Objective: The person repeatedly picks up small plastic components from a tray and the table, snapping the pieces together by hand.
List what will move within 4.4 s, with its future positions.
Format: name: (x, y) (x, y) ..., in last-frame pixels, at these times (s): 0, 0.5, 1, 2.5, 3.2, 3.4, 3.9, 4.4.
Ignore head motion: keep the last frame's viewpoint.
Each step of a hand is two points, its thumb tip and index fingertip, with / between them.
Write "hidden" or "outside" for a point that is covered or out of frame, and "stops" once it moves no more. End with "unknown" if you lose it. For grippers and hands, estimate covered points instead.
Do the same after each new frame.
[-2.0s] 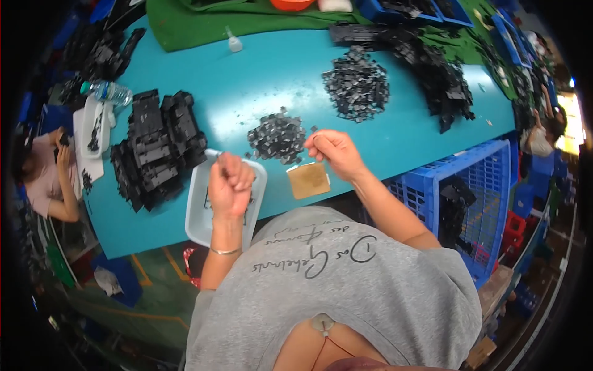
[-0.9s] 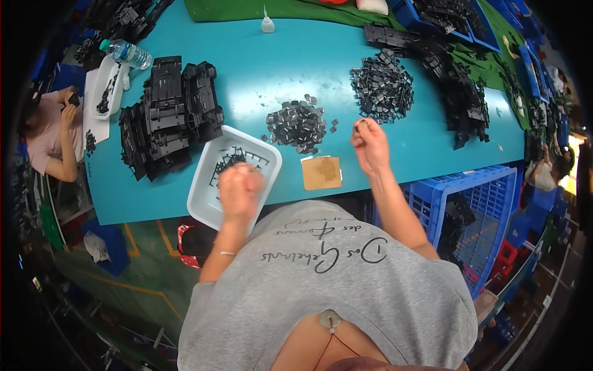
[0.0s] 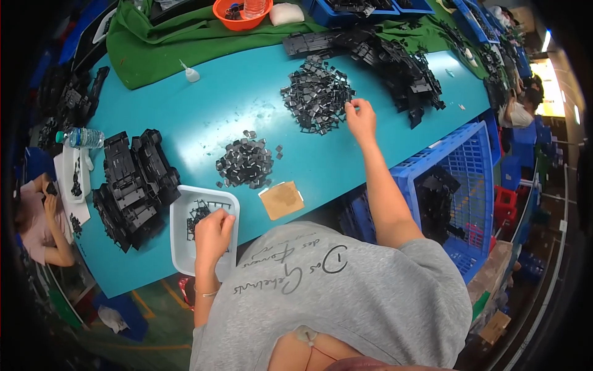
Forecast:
black plastic sprue with tabs: (348, 105) (263, 163) (270, 200) (245, 208) (249, 200) (249, 202) (241, 200) (221, 196)
left hand: (232, 217)/(227, 222) (267, 163)/(268, 167) (265, 196)/(261, 199) (231, 199)/(235, 211) (252, 202)/(258, 213) (257, 203)/(261, 219) (235, 197)/(250, 209) (225, 195)/(234, 204)
right hand: (346, 104)/(353, 104) (276, 177)/(277, 169) (268, 189)/(262, 186) (257, 155)/(262, 149) (254, 206)/(258, 199) (257, 205)/(260, 204) (259, 171)/(259, 178) (256, 153)/(258, 149)

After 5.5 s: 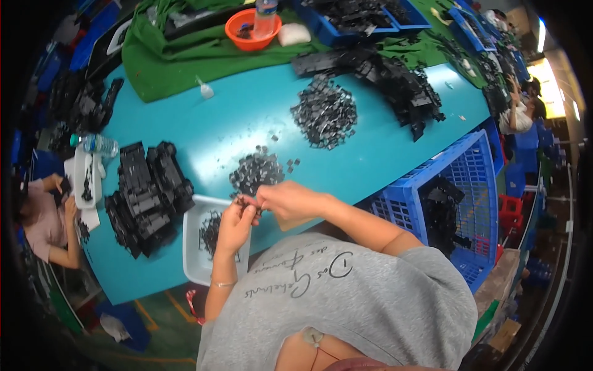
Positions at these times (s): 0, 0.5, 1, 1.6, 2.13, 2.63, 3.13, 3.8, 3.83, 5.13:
black plastic sprue with tabs: (245, 201) (259, 202) (254, 207) hidden hidden hidden hidden hidden hidden hidden
black plastic sprue with tabs: hidden hidden hidden hidden (314, 149) (287, 188) (276, 196) (245, 198) (247, 198) (253, 198)
left hand: (252, 205)/(256, 205) (261, 204)/(259, 202) (261, 211)/(267, 217) (219, 250)/(209, 254) (241, 220)/(237, 214) (283, 189)/(281, 184) (267, 187)/(270, 193) (240, 186)/(244, 191) (243, 187)/(247, 192) (256, 202)/(251, 191)
right hand: (264, 206)/(265, 202) (270, 203)/(264, 199) (268, 203)/(266, 201) (287, 160)/(285, 156) (324, 144)/(319, 143) (293, 189)/(293, 187) (276, 197)/(275, 203) (289, 166)/(289, 169) (288, 164)/(288, 164) (263, 205)/(266, 206)

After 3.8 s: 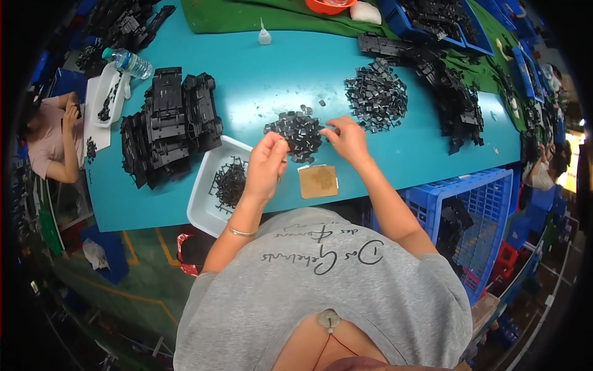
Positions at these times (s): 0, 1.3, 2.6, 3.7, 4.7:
black plastic sprue with tabs: hidden hidden hidden (393, 97) (311, 181)
left hand: (282, 140)/(284, 147) (289, 160)/(286, 148) (243, 189)/(242, 178) (293, 178)/(297, 168) (316, 166)/(309, 180)
right hand: (329, 132)/(328, 133) (295, 166)/(297, 167) (344, 117)/(344, 106) (392, 100)/(397, 96) (318, 173)/(319, 174)

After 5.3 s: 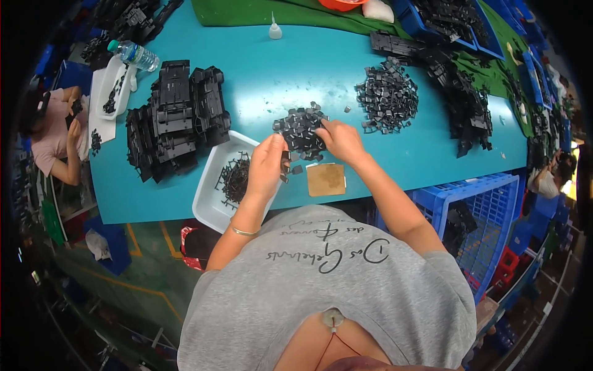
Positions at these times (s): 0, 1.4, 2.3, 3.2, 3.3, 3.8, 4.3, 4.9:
black plastic sprue with tabs: (284, 164) (221, 160) (290, 148) (299, 166) (300, 167) (302, 175) (246, 177) hidden
left hand: (276, 134)/(284, 150) (237, 143)/(241, 160) (291, 144)/(300, 146) (307, 170)/(303, 173) (309, 171)/(305, 175) (310, 176)/(312, 191) (265, 176)/(262, 196) (242, 184)/(240, 173)
right hand: (321, 129)/(323, 127) (343, 137)/(346, 152) (310, 153)/(307, 147) (313, 180)/(308, 169) (316, 181)/(314, 171) (318, 190)/(323, 185) (333, 133)/(332, 149) (286, 134)/(287, 130)

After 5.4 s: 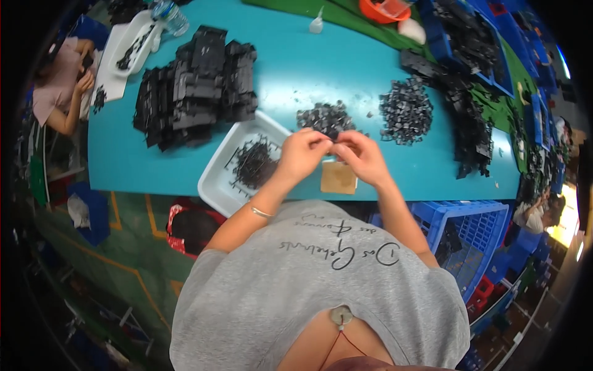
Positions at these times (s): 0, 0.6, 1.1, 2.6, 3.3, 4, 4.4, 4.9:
black plastic sprue piece: (331, 146) (302, 176) hidden hidden hidden hidden hidden hidden
black plastic sprue with tabs: hidden hidden hidden hidden (411, 111) (450, 123) (389, 130) (362, 141)
left hand: (328, 147)/(327, 143) (311, 182)/(303, 186) (248, 182)/(248, 163) (235, 169)/(229, 173) (271, 171)/(270, 166) (311, 165)/(312, 159) (368, 134)/(371, 125) (363, 144)/(364, 134)
right hand: (338, 148)/(337, 145) (320, 171)/(321, 177) (318, 139)/(326, 135) (350, 142)/(348, 141) (416, 111)/(414, 110) (459, 119)/(457, 116) (423, 122)/(418, 122) (380, 136)/(378, 132)

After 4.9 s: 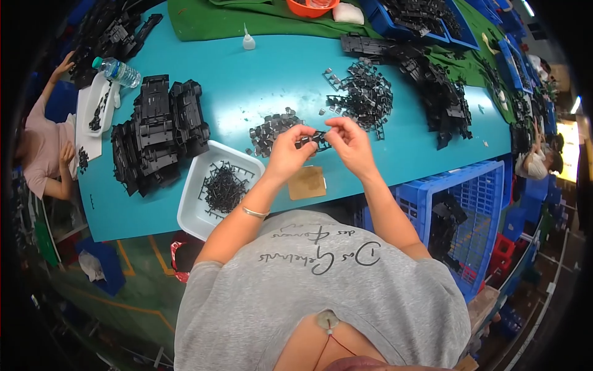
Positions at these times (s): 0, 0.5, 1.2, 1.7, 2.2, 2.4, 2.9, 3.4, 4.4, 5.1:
black plastic sprue with tabs: (314, 142) (316, 152) (304, 163) (298, 186) (281, 177) (283, 175) (289, 195) (211, 181) (278, 175) hidden
left hand: (315, 144)/(315, 134) (312, 156)/(315, 137) (303, 167)/(301, 166) (294, 178)/(295, 188) (275, 165)/(277, 176) (279, 172)/(276, 178) (283, 171)/(288, 197) (211, 164)/(210, 174) (289, 182)/(283, 194) (244, 167)/(244, 189)
right hand: (330, 132)/(327, 129) (351, 136)/(351, 124) (306, 169)/(310, 161) (306, 178)/(312, 197) (299, 136)/(303, 130) (289, 159)/(281, 151) (291, 190)/(287, 197) (332, 158)/(337, 180) (292, 183)/(292, 183) (310, 148)/(310, 156)

